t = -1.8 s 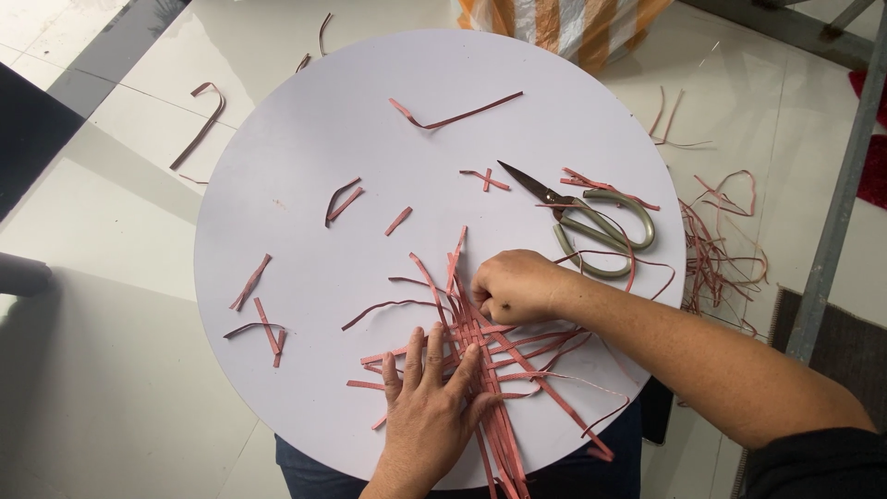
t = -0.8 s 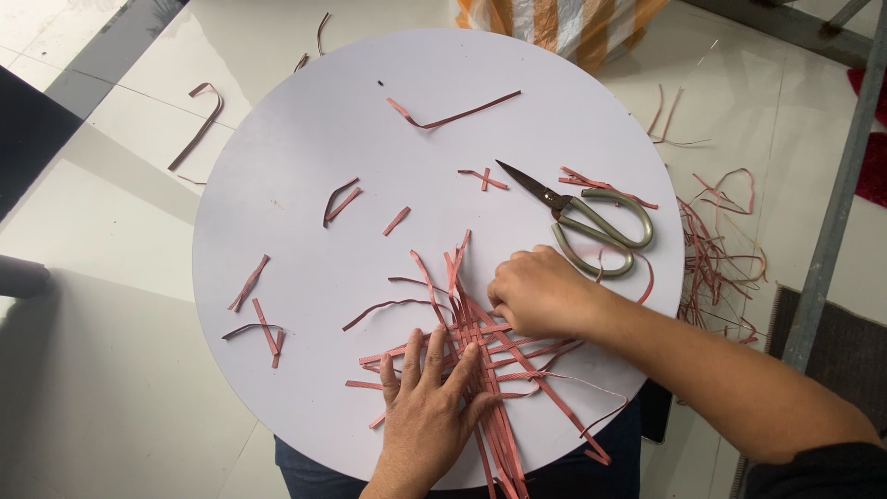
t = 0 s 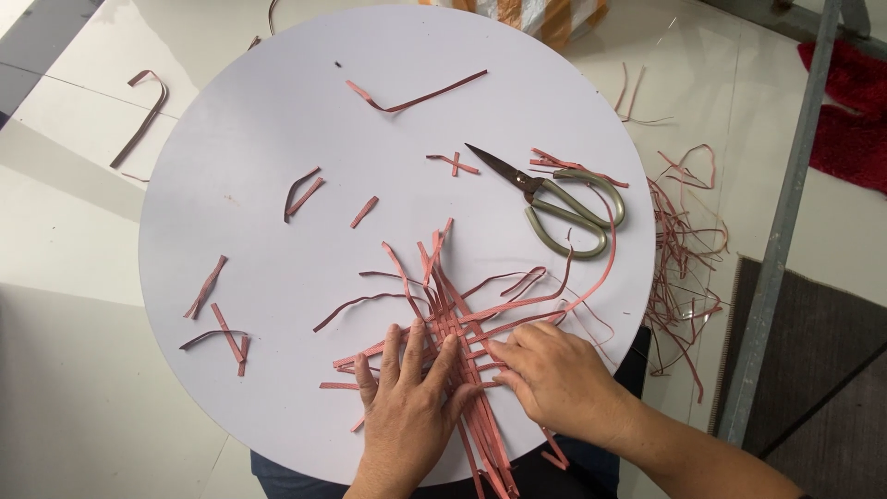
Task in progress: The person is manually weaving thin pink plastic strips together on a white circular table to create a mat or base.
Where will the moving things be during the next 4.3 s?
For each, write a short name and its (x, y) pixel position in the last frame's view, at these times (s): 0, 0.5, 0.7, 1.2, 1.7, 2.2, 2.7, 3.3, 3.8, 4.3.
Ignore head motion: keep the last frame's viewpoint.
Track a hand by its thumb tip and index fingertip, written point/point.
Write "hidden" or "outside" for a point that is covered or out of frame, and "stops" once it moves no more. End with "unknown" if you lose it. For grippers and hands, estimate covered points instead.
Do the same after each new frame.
left hand: (479, 385)/(452, 339) (481, 385)/(459, 343) (481, 385)/(461, 344) (475, 387)/(444, 344) (456, 396)/(437, 347) (460, 392)/(450, 351) (460, 397)/(451, 362) (454, 405)/(453, 358) (455, 399)/(451, 361) (460, 396)/(443, 349)
right hand: (498, 378)/(491, 347) (489, 379)/(474, 354) (488, 379)/(477, 355) (496, 397)/(472, 316) (491, 396)/(474, 326) (484, 400)/(470, 332) (480, 408)/(463, 338) (479, 415)/(461, 360) (470, 361)/(485, 360) (471, 341)/(488, 346)

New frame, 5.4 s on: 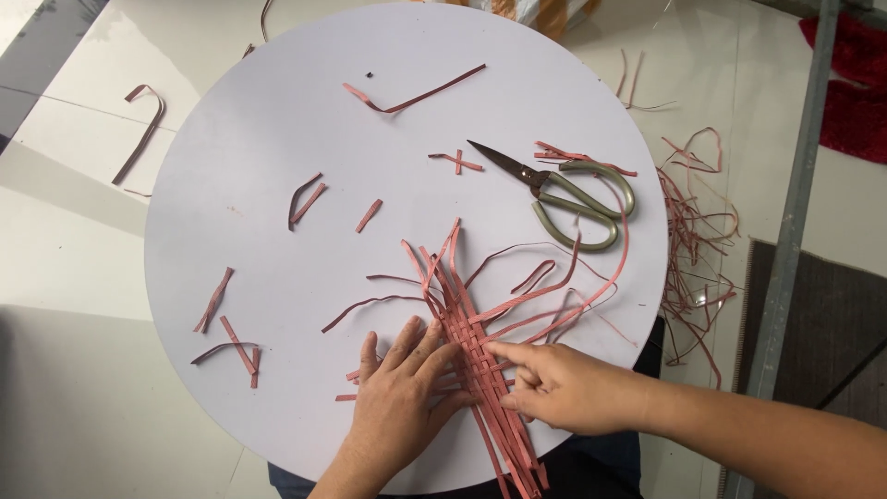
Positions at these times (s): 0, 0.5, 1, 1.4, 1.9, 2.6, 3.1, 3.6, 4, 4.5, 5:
left hand: (476, 395)/(455, 350) (474, 393)/(457, 354) (476, 388)/(458, 349) (475, 385)/(473, 348) (482, 384)/(471, 350) (479, 389)/(468, 357) stops
right hand: (502, 398)/(481, 343) (501, 379)/(478, 333) (505, 391)/(481, 332) (510, 389)/(499, 361) (471, 331)/(463, 293) (472, 290)/(484, 294) (475, 304)/(483, 310) (473, 320)/(459, 306) (467, 342)/(462, 316) (467, 337)/(466, 321) (468, 338)/(464, 325)

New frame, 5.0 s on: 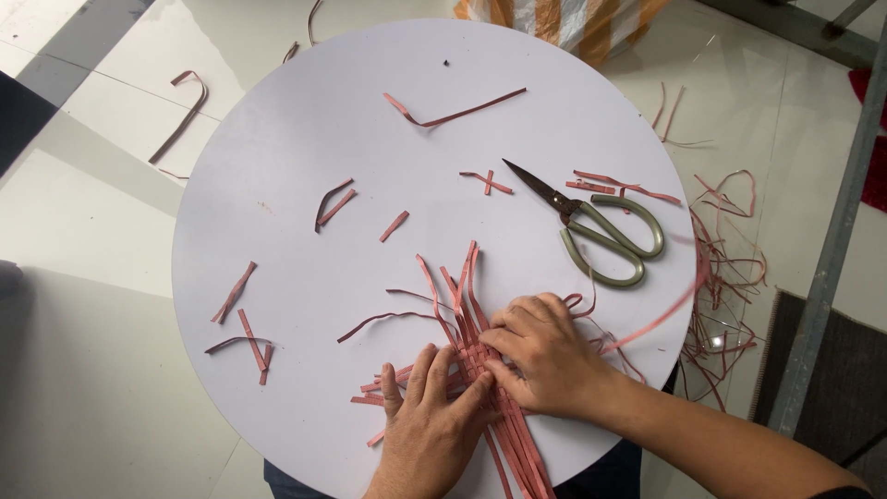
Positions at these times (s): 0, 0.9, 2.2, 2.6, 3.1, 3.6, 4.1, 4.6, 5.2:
left hand: (496, 401)/(485, 376) (499, 398)/(480, 380) (496, 396)/(483, 378) (461, 392)/(479, 372) (451, 385)/(468, 379) (456, 388)/(476, 371) (468, 397)/(480, 372) (461, 399)/(480, 376) (471, 406)/(483, 374)
right hand: (486, 356)/(484, 342) (517, 400)/(512, 387) (518, 377)/(508, 370) (502, 372)/(489, 356) (513, 378)/(486, 362) (515, 375)/(489, 362) (513, 392)/(505, 384) stops

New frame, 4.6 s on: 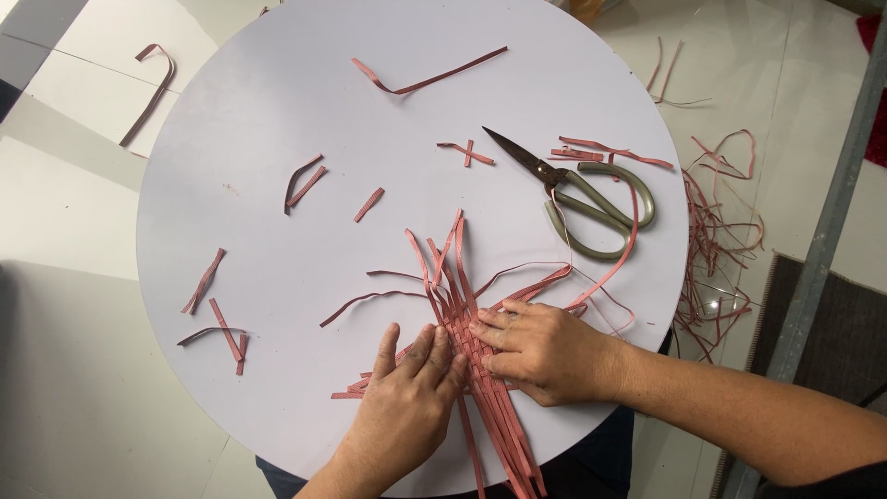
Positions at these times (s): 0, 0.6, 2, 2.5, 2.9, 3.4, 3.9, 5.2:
left hand: (443, 382)/(463, 358) (453, 388)/(465, 355) (463, 387)/(463, 369) (458, 381)/(463, 367) (457, 381)/(463, 371) (452, 385)/(464, 375) (461, 386)/(457, 350) (464, 383)/(441, 357)
right hand: (499, 367)/(489, 364) (497, 367)/(491, 362) (496, 388)/(492, 372) (493, 382)/(489, 372) (488, 380)/(480, 367) (488, 389)/(464, 296) (486, 393)/(462, 308) (488, 395)/(470, 312)

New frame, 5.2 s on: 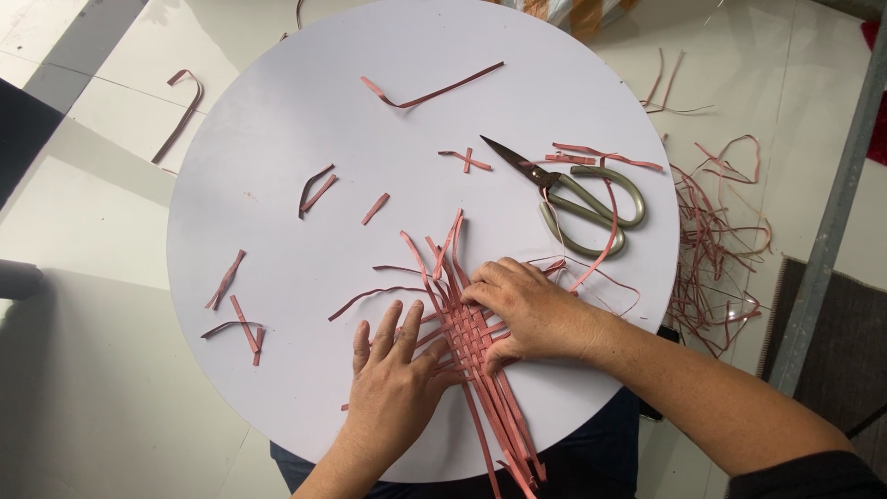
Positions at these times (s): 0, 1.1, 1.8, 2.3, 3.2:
left hand: (464, 372)/(443, 347) (473, 361)/(449, 344) (476, 368)/(453, 325) (463, 367)/(465, 321) (469, 361)/(466, 313)
right hand: (487, 384)/(469, 306) (489, 382)/(475, 308) (488, 382)/(482, 311) (490, 379)/(476, 309) (492, 365)/(488, 324)

